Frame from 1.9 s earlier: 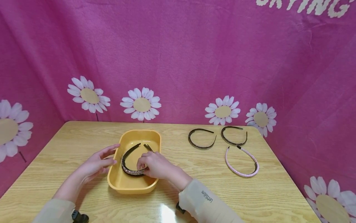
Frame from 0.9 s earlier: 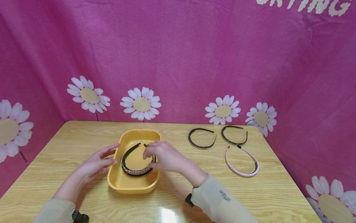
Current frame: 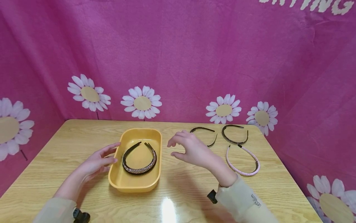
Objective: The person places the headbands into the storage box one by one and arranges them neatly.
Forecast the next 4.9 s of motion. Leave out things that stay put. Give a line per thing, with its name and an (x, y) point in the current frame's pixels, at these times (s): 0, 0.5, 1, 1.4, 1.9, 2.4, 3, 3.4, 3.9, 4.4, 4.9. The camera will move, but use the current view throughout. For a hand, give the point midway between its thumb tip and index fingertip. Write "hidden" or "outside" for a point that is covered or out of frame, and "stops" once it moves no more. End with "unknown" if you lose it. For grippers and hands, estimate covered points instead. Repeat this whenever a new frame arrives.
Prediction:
right hand: (173, 148) (189, 142) (199, 141) (202, 141) (204, 142) (200, 143) (197, 143) (197, 143) (197, 142) (199, 141) (202, 138)

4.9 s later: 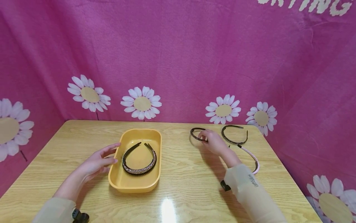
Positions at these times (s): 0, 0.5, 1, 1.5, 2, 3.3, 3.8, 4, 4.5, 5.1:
thin dark beaded headband: (202, 135) (201, 131) (198, 127) (194, 124) (188, 122) (153, 135) (142, 142) (139, 146) (137, 153) (138, 156)
right hand: (202, 138) (202, 135) (201, 133) (198, 131) (193, 131) (164, 147) (154, 153) (151, 157) (148, 162) (148, 163)

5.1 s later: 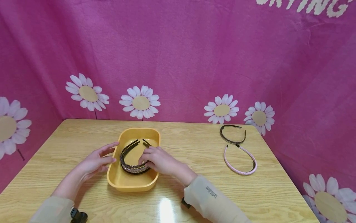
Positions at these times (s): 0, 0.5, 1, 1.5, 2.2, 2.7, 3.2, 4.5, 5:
right hand: (146, 162) (146, 163) (147, 164) (146, 164) (150, 158) (158, 153) (173, 148) (219, 150) (229, 157)

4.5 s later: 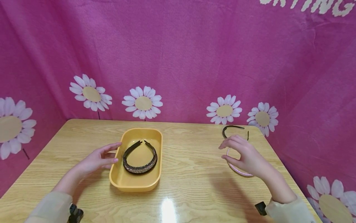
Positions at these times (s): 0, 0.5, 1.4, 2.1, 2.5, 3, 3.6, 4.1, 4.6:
pink headband: (243, 162) (243, 162) (243, 162) (243, 161) (244, 161) (243, 161) (238, 159) (235, 156) (228, 151)
right hand: (221, 151) (231, 158) (240, 167) (248, 172) (249, 171) (247, 170) (243, 165) (241, 160) (236, 154)

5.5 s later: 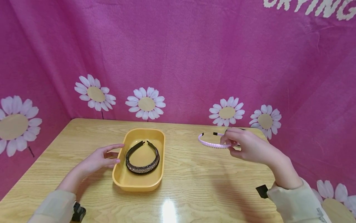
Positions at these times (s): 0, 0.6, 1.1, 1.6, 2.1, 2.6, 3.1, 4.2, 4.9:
pink headband: (215, 141) (200, 135) (184, 133) (170, 136) (158, 142) (149, 148) (145, 150) (142, 155) (143, 155)
right hand: (227, 145) (210, 143) (195, 142) (181, 146) (167, 151) (157, 156) (152, 159) (147, 163) (148, 163)

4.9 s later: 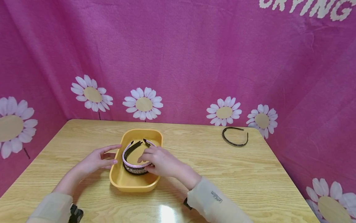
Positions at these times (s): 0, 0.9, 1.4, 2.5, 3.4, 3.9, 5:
right hand: (146, 163) (158, 151) (173, 142) (210, 135) (230, 134) (232, 135) (232, 141)

